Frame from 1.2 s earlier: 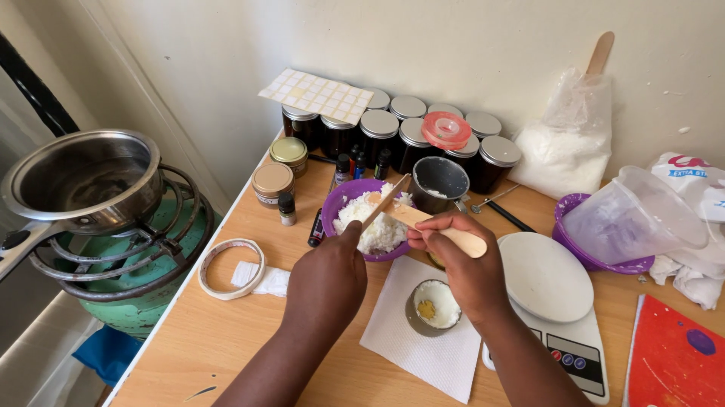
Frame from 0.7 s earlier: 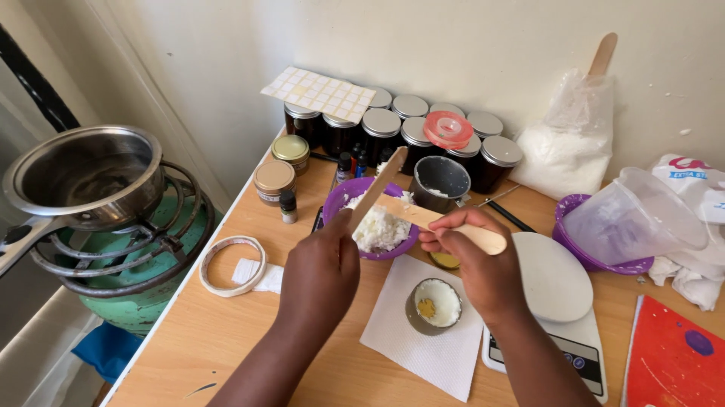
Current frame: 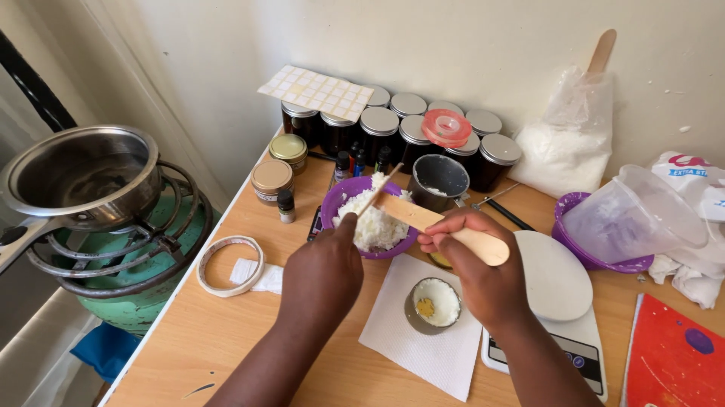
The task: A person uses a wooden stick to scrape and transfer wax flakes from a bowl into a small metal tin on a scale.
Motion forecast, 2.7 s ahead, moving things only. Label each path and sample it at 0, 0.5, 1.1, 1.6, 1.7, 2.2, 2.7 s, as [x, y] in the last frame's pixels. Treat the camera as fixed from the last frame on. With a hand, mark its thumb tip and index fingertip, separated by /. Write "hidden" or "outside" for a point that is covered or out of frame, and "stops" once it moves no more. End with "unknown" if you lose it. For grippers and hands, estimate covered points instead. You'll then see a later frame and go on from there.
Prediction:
flat wooden stick: [378, 191] [367, 179] [398, 195] [381, 184] [383, 183] [366, 178] [383, 189]
flat wooden stick: [439, 226] [434, 218] [403, 226] [420, 225] [424, 224] [444, 216] [452, 210]
left hand: [347, 246]/[351, 217] [342, 233]/[347, 212] [368, 241]/[369, 246] [349, 235]/[355, 226] [350, 234]/[356, 225] [336, 229]/[340, 220] [352, 236]/[356, 245]
right hand: [438, 239]/[427, 235] [427, 235]/[420, 230] [400, 242]/[392, 234] [418, 238]/[412, 236] [422, 237]/[416, 235] [450, 227]/[444, 221] [453, 209]/[441, 204]

